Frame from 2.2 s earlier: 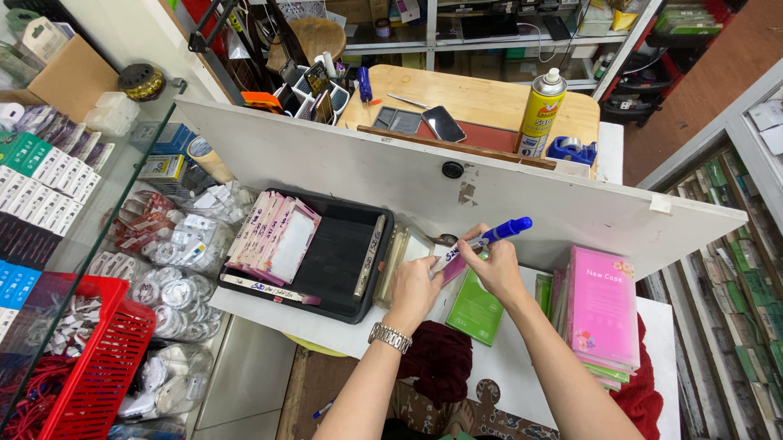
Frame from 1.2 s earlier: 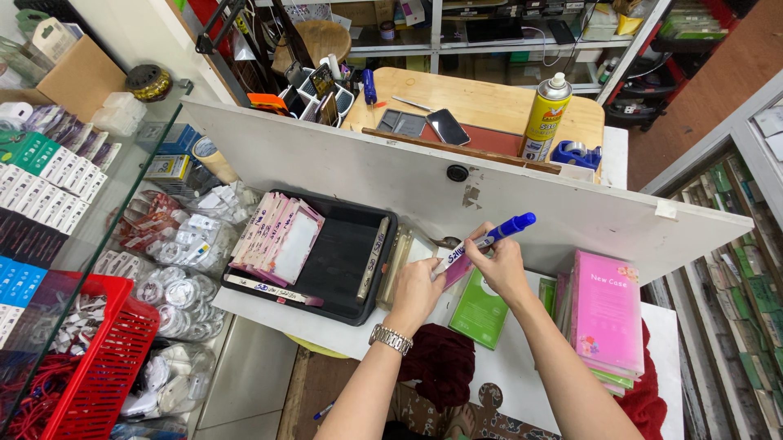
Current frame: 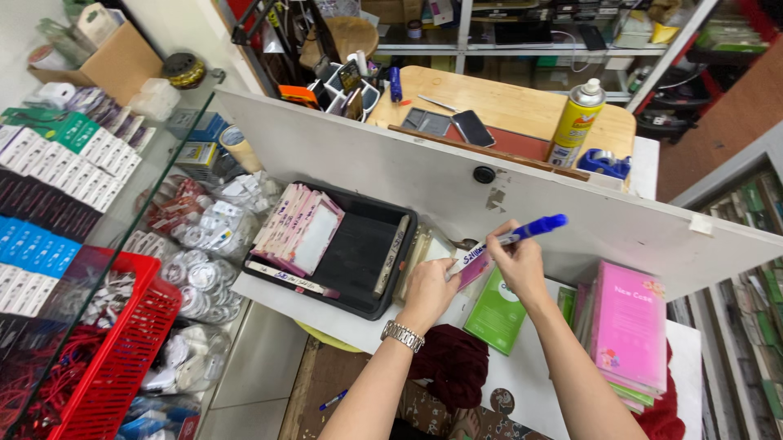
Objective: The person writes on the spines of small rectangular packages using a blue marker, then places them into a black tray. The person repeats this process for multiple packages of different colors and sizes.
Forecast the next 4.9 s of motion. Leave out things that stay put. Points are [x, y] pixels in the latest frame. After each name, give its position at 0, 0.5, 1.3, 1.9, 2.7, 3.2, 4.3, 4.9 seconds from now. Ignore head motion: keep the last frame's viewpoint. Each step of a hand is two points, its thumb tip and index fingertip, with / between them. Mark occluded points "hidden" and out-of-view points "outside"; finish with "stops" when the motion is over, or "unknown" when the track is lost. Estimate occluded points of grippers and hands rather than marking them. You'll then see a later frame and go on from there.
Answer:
blue marker: [529, 231] [483, 260] [442, 274] [494, 274] [560, 249] [541, 248] [532, 253] [531, 251]
pink phone case package with white spine: [476, 257] [382, 237] [386, 240] [382, 258] stops
clear phone case package: [431, 257] [431, 257] [431, 257] [448, 263] [477, 264] [489, 256] stops
left hand: [460, 274]/[457, 264] [386, 247]/[380, 242] [395, 253]/[396, 247] [456, 275]/[463, 238] [473, 276]/[467, 264] stops
right hand: [489, 237]/[492, 240] [457, 242]/[455, 234] [431, 275]/[450, 257] [484, 260]/[482, 252] [515, 241]/[510, 242] [495, 251]/[499, 251] stops

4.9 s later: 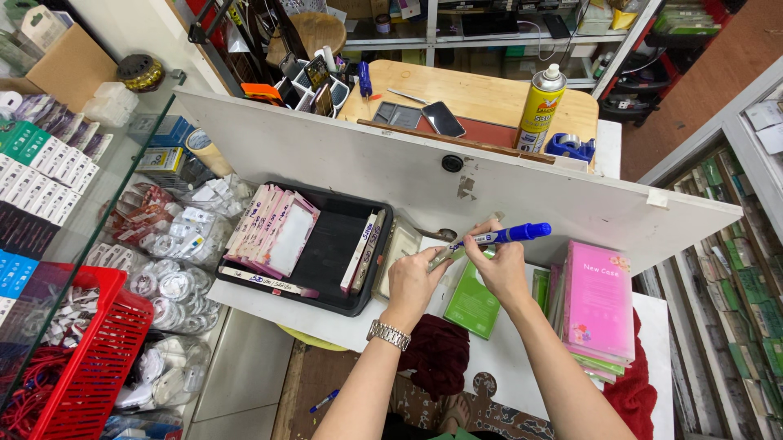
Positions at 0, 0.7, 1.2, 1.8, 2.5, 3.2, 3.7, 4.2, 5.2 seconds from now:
blue marker: [504, 236] [522, 231] [516, 230] [519, 227] [521, 225] [523, 220] [534, 217] [544, 228] [525, 210]
left hand: [452, 262]/[444, 250] [452, 262]/[448, 250] [453, 260]/[446, 248] [449, 260]/[443, 249] [449, 261]/[443, 250] [445, 262]/[439, 250] [442, 263]/[436, 251] [436, 261]/[430, 248] [434, 257]/[429, 245]
right hand: [466, 240]/[473, 240] [478, 233]/[485, 233] [474, 233]/[481, 232] [477, 230]/[485, 230] [477, 228]/[483, 228] [479, 224]/[486, 225] [488, 215]/[491, 217] [508, 207]/[504, 195] [480, 213]/[487, 212]

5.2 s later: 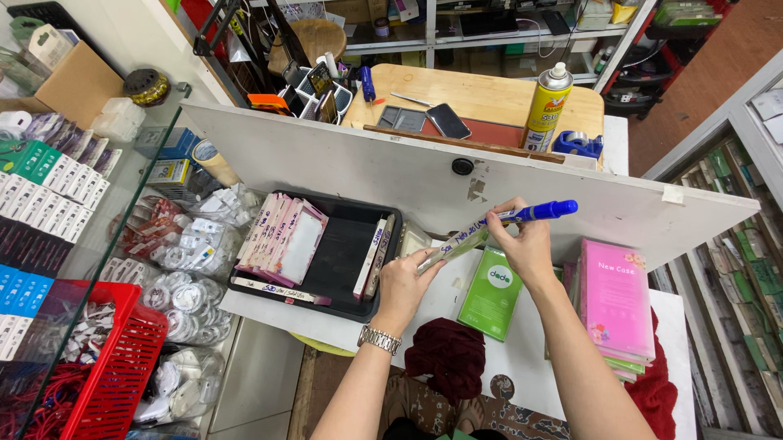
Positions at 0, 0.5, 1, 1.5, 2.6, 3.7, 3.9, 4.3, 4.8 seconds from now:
blue marker: [535, 213] [538, 211] [548, 206] [418, 256] [364, 268] [441, 249] [451, 254] [483, 251] [515, 235]
pink phone case package with white spine: [369, 258] [369, 258] [369, 258] [369, 258] [354, 243] [405, 227] [417, 232] [441, 234] [445, 243]
clear phone case package: [465, 238] [466, 238] [438, 231] [328, 233] [340, 240] [368, 252] stops
left hand: [444, 264]/[439, 251] [444, 263]/[437, 251] [420, 256]/[413, 244] [334, 252]/[325, 243] [353, 272]/[323, 244] [374, 263]/[358, 238] [410, 282]/[395, 229] [428, 266]/[430, 235] [416, 271]/[430, 241]
right hand: [489, 216]/[496, 216] [490, 214]/[496, 213] [507, 190]/[509, 188] [404, 248]/[404, 237] [359, 262]/[365, 250] [417, 239]/[437, 230] [429, 243]/[451, 234] [462, 236]/[478, 225] [494, 222]/[511, 208]

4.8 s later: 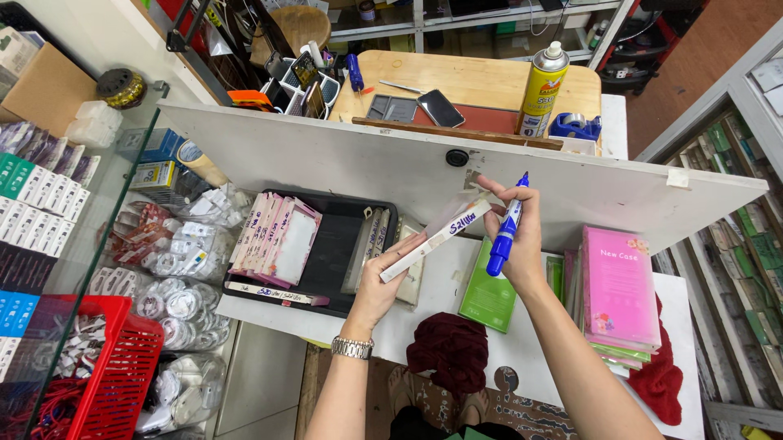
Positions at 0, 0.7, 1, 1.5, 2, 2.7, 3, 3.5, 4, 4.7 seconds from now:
blue marker: [509, 226] [513, 221] [519, 216] [514, 214] [439, 263] [433, 260] [440, 255] [501, 219] [448, 245] [509, 230]
pink phone case package with white spine: [437, 238] [438, 236] [429, 229] [427, 228] [405, 244] [393, 244] [389, 249] [399, 240] [392, 248] [428, 231]
left hand: [409, 268]/[422, 238] [409, 268]/[426, 238] [412, 256]/[413, 232] [390, 235]/[386, 229] [437, 250]/[378, 211] [424, 252]/[386, 220] [421, 263]/[382, 216] [417, 257]/[378, 206] [440, 258]/[394, 204] [422, 244]/[412, 237]
right hand: [487, 214]/[503, 198] [499, 210]/[508, 190] [499, 203]/[509, 186] [480, 200]/[485, 193] [429, 251]/[432, 236] [421, 261]/[432, 237] [423, 245]/[438, 233] [473, 207]/[486, 197] [432, 241]/[450, 223] [457, 222]/[455, 210]

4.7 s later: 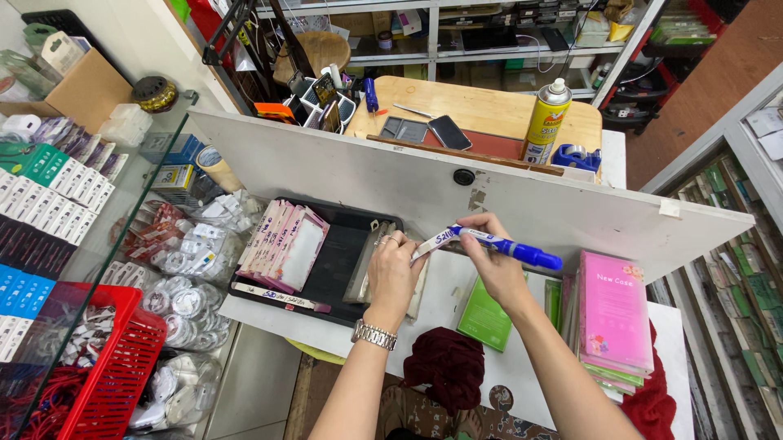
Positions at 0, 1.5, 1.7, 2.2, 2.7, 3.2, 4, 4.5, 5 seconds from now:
blue marker: [511, 248] [488, 236] [486, 236] [477, 235] [382, 252] [375, 243] [515, 310] [481, 295] [483, 270]
pink phone case package with white spine: [434, 243] [436, 242] [435, 241] [381, 239] [308, 232] [307, 233] [315, 249] stops
clear yellowish phone case package: [417, 281] [417, 281] [417, 281] [417, 281] [417, 281] [417, 281] [417, 281] [417, 272] [434, 261]
left hand: [428, 256]/[419, 248] [426, 259]/[419, 252] [427, 257]/[418, 252] [378, 253]/[369, 249] [313, 250]/[305, 244] [315, 256]/[295, 233] [468, 298]/[455, 285] [409, 290]/[390, 267] [426, 291]/[417, 280]
right hand: [463, 237]/[462, 226] [447, 235]/[452, 237] [446, 237]/[451, 238] [453, 211]/[451, 198] [360, 238]/[356, 230] [354, 231]/[352, 223] [504, 303]/[516, 286] [467, 285]/[470, 267] [463, 261]/[471, 245]

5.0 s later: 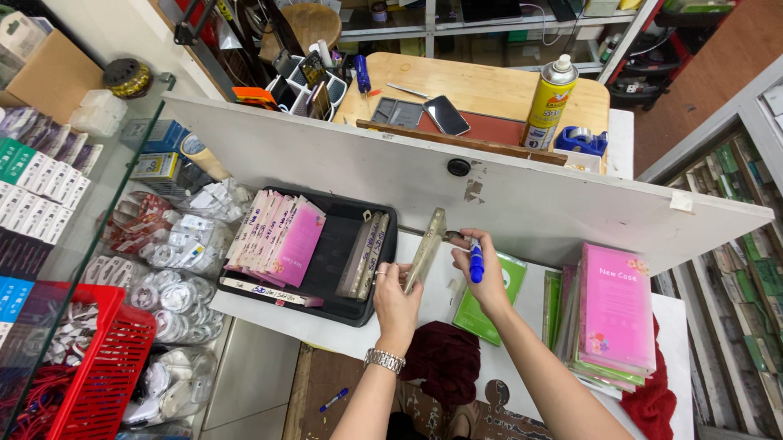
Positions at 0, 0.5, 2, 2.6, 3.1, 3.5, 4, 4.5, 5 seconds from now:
blue marker: [476, 259] [441, 247] [524, 220] [519, 220] [527, 219] [532, 217] [528, 222] [507, 226] [511, 225]
clear yellowish phone case package: [425, 251] [399, 239] [447, 235] stops
left hand: [416, 282]/[408, 271] [430, 276]/[412, 253] [425, 248]/[425, 237] [426, 248]/[425, 237] [428, 248]/[427, 237] stops
right hand: [455, 250]/[463, 233] [426, 243]/[435, 220] [476, 216]/[481, 220] [471, 219]/[478, 221] [480, 215]/[487, 216] [482, 215]/[489, 219] [476, 216]/[481, 217] [460, 224]/[464, 226] [463, 223]/[468, 224]

